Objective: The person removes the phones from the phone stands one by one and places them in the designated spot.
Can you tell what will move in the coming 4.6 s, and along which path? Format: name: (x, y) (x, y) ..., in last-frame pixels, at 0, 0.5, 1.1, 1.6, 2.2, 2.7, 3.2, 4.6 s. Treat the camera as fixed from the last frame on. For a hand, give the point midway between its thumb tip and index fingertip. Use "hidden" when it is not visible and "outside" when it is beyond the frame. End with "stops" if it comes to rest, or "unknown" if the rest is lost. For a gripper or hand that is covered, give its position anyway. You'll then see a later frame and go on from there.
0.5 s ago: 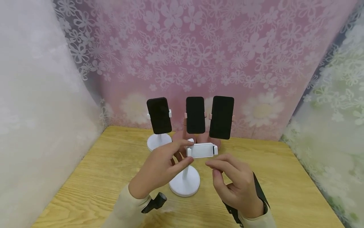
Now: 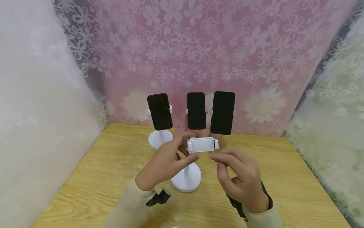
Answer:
white phone stand: (187, 164) (189, 163) (190, 163) (192, 163) (175, 168) (143, 160) (125, 148) (131, 132)
left hand: (200, 147) (198, 144) (197, 144) (196, 141) (183, 142) (149, 134) (130, 117) (132, 127)

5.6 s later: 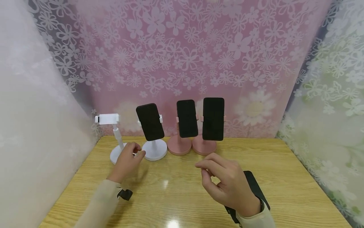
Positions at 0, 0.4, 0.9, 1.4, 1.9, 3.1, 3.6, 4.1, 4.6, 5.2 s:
white phone stand: (154, 142) (154, 142) (156, 143) (156, 145) (157, 159) (171, 183) (169, 182) (170, 182) (169, 183) (167, 187)
black smartphone: (150, 122) (150, 122) (150, 122) (149, 124) (151, 137) (182, 162) (183, 162) (182, 162) (182, 164) (183, 168)
left hand: (146, 150) (162, 155) (167, 155) (169, 158) (170, 173) (169, 168) (174, 163) (173, 166) (169, 169) (168, 169)
right hand: (203, 169) (203, 170) (205, 169) (206, 169) (205, 169) (200, 152) (196, 156) (195, 157) (195, 159) (197, 161)

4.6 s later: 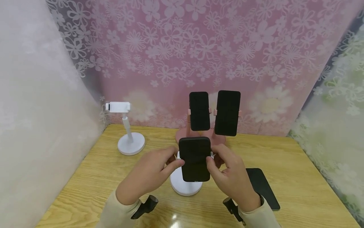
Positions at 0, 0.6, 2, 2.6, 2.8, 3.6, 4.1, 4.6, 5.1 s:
right hand: (211, 156) (213, 157) (211, 156) (211, 158) (212, 158) (212, 160) (212, 160) (209, 148) (187, 148)

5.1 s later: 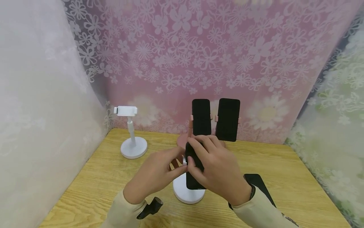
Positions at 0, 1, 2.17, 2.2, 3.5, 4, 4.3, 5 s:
white phone stand: (185, 183) (188, 182) (191, 178) (191, 178) (190, 176) (190, 178) (191, 179) (192, 174)
black smartphone: (199, 165) (205, 167) (210, 159) (210, 159) (199, 162) (198, 160) (200, 164) (242, 186)
right hand: (193, 149) (191, 144) (196, 144) (196, 144) (200, 145) (202, 142) (198, 146) (247, 175)

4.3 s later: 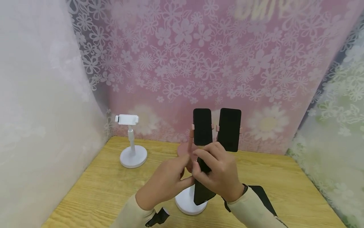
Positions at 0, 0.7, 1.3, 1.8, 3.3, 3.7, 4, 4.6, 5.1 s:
black smartphone: (205, 180) (248, 204) (292, 208) (289, 207) (282, 205) (282, 206) (287, 204) stops
right hand: (199, 156) (249, 186) (286, 188) (276, 184) (270, 185) (270, 185) (264, 169) (249, 180) (249, 178)

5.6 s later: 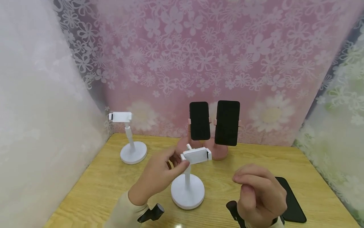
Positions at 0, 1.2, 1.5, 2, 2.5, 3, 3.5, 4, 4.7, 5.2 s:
white phone stand: (188, 176) (160, 138) (160, 134) stops
pink phone stand: (189, 139) (189, 139) (189, 139) (189, 139) (189, 139) (189, 139) (193, 143) (193, 145) (184, 163) (181, 172)
small black smartphone: (200, 121) (200, 121) (200, 121) (200, 121) (200, 121) (200, 121) (200, 121) (200, 123) (193, 139) (192, 149)
left hand: (190, 161) (160, 121) (158, 117) (162, 122) (189, 136) (193, 124) (198, 120) (199, 123) (193, 132) (194, 142)
right hand: (244, 178) (244, 175) (247, 175) (243, 158) (235, 155) (240, 154) (238, 154) (236, 155) (230, 156) (223, 157)

